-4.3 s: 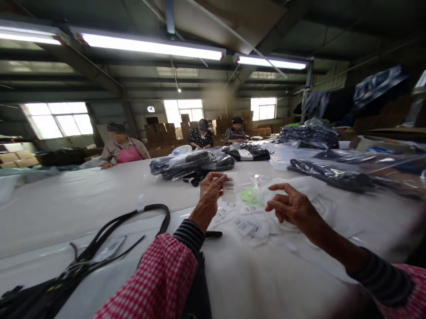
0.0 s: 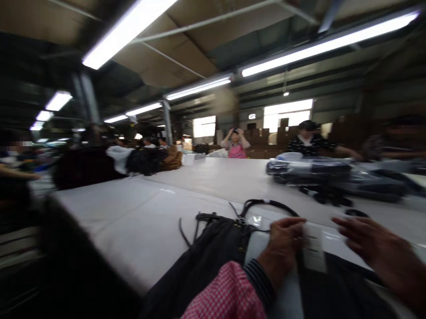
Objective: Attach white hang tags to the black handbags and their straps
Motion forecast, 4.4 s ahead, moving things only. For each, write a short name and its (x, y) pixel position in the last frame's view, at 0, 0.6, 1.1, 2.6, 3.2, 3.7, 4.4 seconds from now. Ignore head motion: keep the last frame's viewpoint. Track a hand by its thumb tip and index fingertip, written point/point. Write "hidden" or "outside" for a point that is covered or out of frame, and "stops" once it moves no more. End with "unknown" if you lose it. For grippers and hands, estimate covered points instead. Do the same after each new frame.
white hang tag with loop: (313, 247) (309, 242) (313, 252) (314, 257) (313, 259) (314, 259) (315, 266)
left hand: (313, 231)/(306, 225) (308, 221)/(302, 217) (325, 227)/(315, 227) (327, 238)/(321, 238) (321, 232)/(318, 238) (319, 233)/(314, 239) (323, 238)/(319, 243)
right hand: (332, 225)/(337, 224) (357, 215)/(359, 218) (322, 221)/(324, 227) (323, 231)/(326, 236) (322, 230)/(326, 236) (315, 229)/(320, 238) (317, 232)/(320, 240)

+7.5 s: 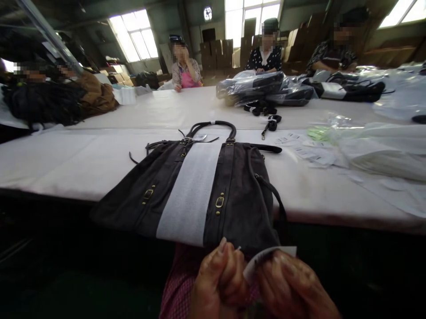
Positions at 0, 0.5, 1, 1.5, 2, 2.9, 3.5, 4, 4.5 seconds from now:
white hang tag with loop: (266, 257) (287, 259) (229, 141) (215, 142) (210, 138) (203, 146) hidden hidden hidden
left hand: (228, 244)/(221, 281) (237, 213)/(247, 229) (211, 106)/(219, 110) (209, 105)/(217, 108) (189, 115)/(194, 121) (183, 140)/(184, 140) (178, 133)/(181, 139) (174, 144)/(182, 139) (175, 133)/(178, 129)
right hand: (285, 262)/(293, 307) (277, 224)/(268, 227) (221, 110)/(224, 127) (202, 119)/(209, 127) (193, 116)/(203, 123) (195, 140)/(198, 142) (188, 141)/(192, 142) (183, 142)/(187, 145) (176, 137)/(179, 143)

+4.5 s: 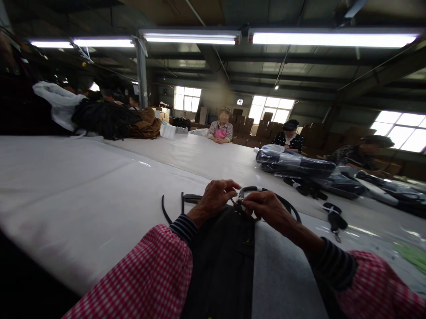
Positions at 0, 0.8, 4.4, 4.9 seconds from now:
left hand: (237, 194)/(240, 190) (247, 204)/(245, 201) (249, 208)/(246, 208) (246, 196)/(242, 199)
right hand: (243, 203)/(242, 209) (252, 195)/(250, 201) unknown

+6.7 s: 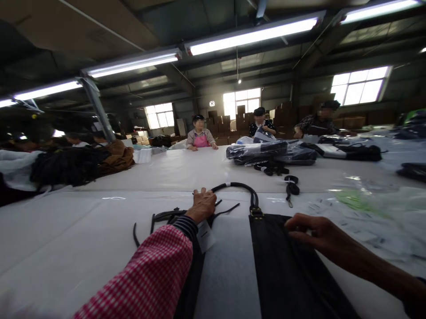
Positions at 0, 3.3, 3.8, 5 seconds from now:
black handbag with white paper band: (233, 266) (397, 150) outside outside
white hang tag with loop: (205, 237) (359, 118) (378, 171) (376, 175)
right hand: (289, 231)/(286, 233) outside outside outside/(406, 261)

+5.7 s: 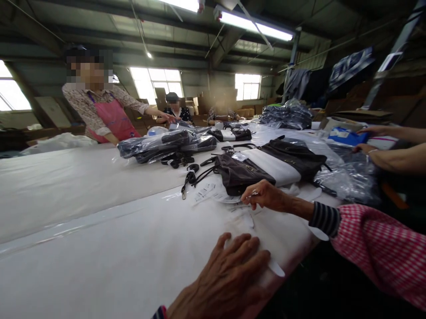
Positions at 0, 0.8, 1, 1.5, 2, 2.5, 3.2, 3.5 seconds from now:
bunch of white hang tags: hidden (225, 193) (225, 194) (207, 197) (180, 215) (100, 231) (126, 234) (99, 234)
left hand: (267, 296)/(274, 259) (192, 193)/(196, 190) (171, 194)/(174, 185) (173, 177)/(177, 171) (172, 175)/(173, 172) (109, 171)/(108, 171) (124, 175)/(128, 178) (109, 171)/(115, 175)
right hand: (243, 201)/(243, 204) (225, 181)/(227, 185) (227, 178)/(231, 183) (203, 165)/(207, 169) (158, 172)/(162, 176) (218, 200)/(216, 207) (197, 169)/(200, 172) (166, 156)/(172, 158)

